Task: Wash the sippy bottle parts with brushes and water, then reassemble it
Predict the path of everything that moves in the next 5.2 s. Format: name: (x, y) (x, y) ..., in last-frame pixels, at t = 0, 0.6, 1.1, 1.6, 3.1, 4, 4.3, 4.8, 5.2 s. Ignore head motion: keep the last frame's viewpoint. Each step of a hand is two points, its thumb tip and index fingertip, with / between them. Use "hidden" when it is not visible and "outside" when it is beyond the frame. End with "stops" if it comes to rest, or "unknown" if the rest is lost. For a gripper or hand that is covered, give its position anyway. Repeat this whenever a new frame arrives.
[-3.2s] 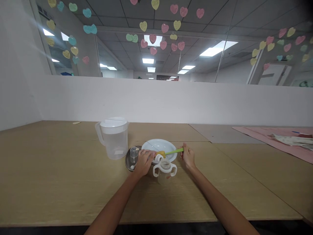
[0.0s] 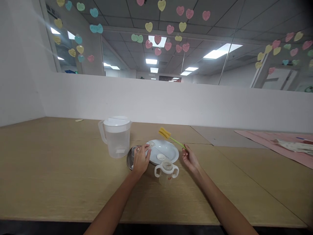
yellow sponge brush with green handle: hidden (169, 144) (169, 146) (169, 146) (170, 151) (170, 150) (169, 151) (169, 151) (173, 150)
clear nipple with straw: (150, 145) (150, 144) (150, 144) (147, 146) hidden (139, 160) stops
left hand: (150, 149)/(150, 147) (147, 147)/(149, 145) (146, 146)/(147, 144) (144, 145)/(145, 149) (138, 151)/(139, 152) (136, 151)/(135, 153) (137, 151)/(134, 152) (135, 152)/(135, 153) (137, 151)/(137, 151)

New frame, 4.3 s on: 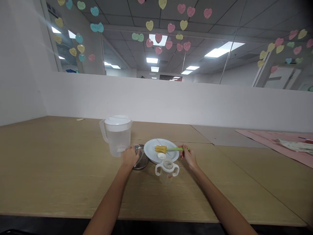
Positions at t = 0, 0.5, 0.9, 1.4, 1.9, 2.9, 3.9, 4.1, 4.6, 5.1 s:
white bottle collar ring: (161, 156) (161, 156) (161, 156) (159, 157) (156, 157) (152, 150) (152, 148) (152, 148) (131, 145) (138, 154)
left hand: (138, 150)/(135, 150) (136, 151)/(136, 151) (138, 150)/(137, 150) (139, 146)/(139, 149) (159, 159)/(158, 156) (154, 154)/(152, 155) (154, 152)/(151, 154) (154, 152)/(151, 153) (131, 144)/(132, 143) (135, 149)/(135, 152)
right hand: (183, 144)/(178, 148) (183, 144)/(178, 148) (187, 144)/(182, 148) (189, 143)/(184, 150) stops

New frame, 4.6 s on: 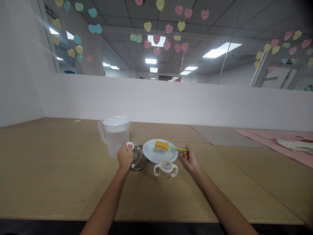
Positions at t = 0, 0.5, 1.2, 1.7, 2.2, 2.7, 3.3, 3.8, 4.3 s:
yellow sponge brush with green handle: (172, 148) (170, 151) (171, 151) (175, 148) (182, 143) (168, 148) (162, 152) (181, 141) (175, 148)
clear sippy bottle with white handles: (165, 172) (165, 172) (165, 172) (168, 173) (147, 152) (142, 151) (148, 152) (139, 148) (158, 164)
white bottle collar ring: (130, 146) (137, 155) (136, 156) (133, 156) stops
left hand: (129, 145)/(130, 144) (134, 150)/(134, 153) (135, 149)/(134, 152) (173, 179)/(171, 163) (155, 153)/(148, 143) (150, 151)/(148, 141) (151, 154)/(158, 148) (145, 150)/(151, 144) (163, 173)/(156, 154)
right hand: (185, 145)/(184, 148) (185, 144)/(184, 149) (187, 143)/(184, 148) (189, 145)/(187, 148) (189, 145)/(190, 148) (182, 143)/(178, 147) (175, 149)/(170, 152) (194, 143)/(191, 147) (178, 153)/(178, 150)

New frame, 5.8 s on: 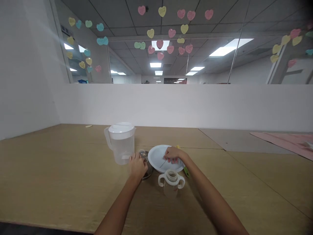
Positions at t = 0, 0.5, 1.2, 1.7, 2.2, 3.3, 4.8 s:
clear nipple with straw: hidden hidden (147, 151) (160, 162) (156, 158) stops
thin wire straw brush: (164, 162) (168, 149) (167, 136) (157, 149) (158, 150) (159, 158) hidden
left hand: (144, 161)/(144, 162) (144, 161)/(143, 159) (146, 152)/(146, 150) (161, 162)/(161, 160) (157, 160)/(157, 158) (157, 160)/(157, 160) (157, 160)/(156, 165)
right hand: (166, 160)/(168, 162) (169, 151)/(167, 151) (168, 142)/(164, 142) (162, 150)/(161, 149) (161, 149)/(160, 150) (159, 154)/(157, 156) (152, 149)/(156, 158)

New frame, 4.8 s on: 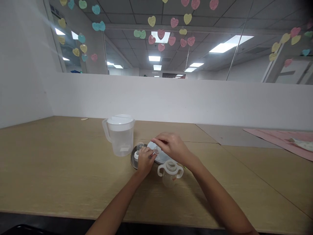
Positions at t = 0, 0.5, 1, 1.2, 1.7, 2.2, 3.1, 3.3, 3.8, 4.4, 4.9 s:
clear nipple with straw: (155, 151) (149, 144) (150, 141) (149, 143) (156, 140) (158, 139) (158, 139) (158, 141) (158, 141) (160, 138) (165, 135)
thin wire straw brush: hidden (154, 140) (158, 136) (157, 138) (162, 135) (162, 133) hidden hidden hidden hidden hidden
left hand: (156, 152)/(155, 157) (147, 146)/(148, 144) (150, 147)/(149, 141) (149, 146)/(150, 143) (157, 143)/(158, 142) (158, 140)/(159, 140) (160, 144)/(161, 142) (160, 145)/(162, 148) (159, 145)/(161, 147) (160, 145)/(161, 143) (159, 145)/(160, 150)
right hand: (153, 140)/(156, 149) (152, 137)/(154, 144) (161, 127)/(159, 132) (160, 128)/(159, 134) (166, 126)/(162, 130) (161, 128)/(159, 131) (158, 130)/(157, 133) (155, 132)/(155, 136) (156, 132)/(158, 137) (158, 130)/(160, 136) (153, 136)/(156, 140)

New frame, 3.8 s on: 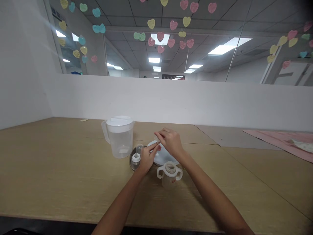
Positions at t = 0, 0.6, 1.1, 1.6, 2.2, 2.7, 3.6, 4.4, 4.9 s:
clear nipple with straw: (158, 143) (159, 139) (164, 136) (170, 133) (162, 140) (157, 143) (162, 140) (165, 142) (165, 140)
left hand: (158, 146)/(161, 149) (160, 147)/(161, 144) (158, 146)/(160, 151) (154, 145)/(157, 143) (162, 146)/(161, 143) (158, 145)/(161, 148) (162, 146)/(163, 146) stops
right hand: (156, 133)/(158, 138) (158, 131)/(160, 137) (153, 138)/(156, 141) (173, 121)/(172, 127) (160, 129)/(162, 136) (156, 135)/(160, 143) (161, 131)/(164, 138) (179, 117)/(180, 126) (191, 113)/(188, 121)

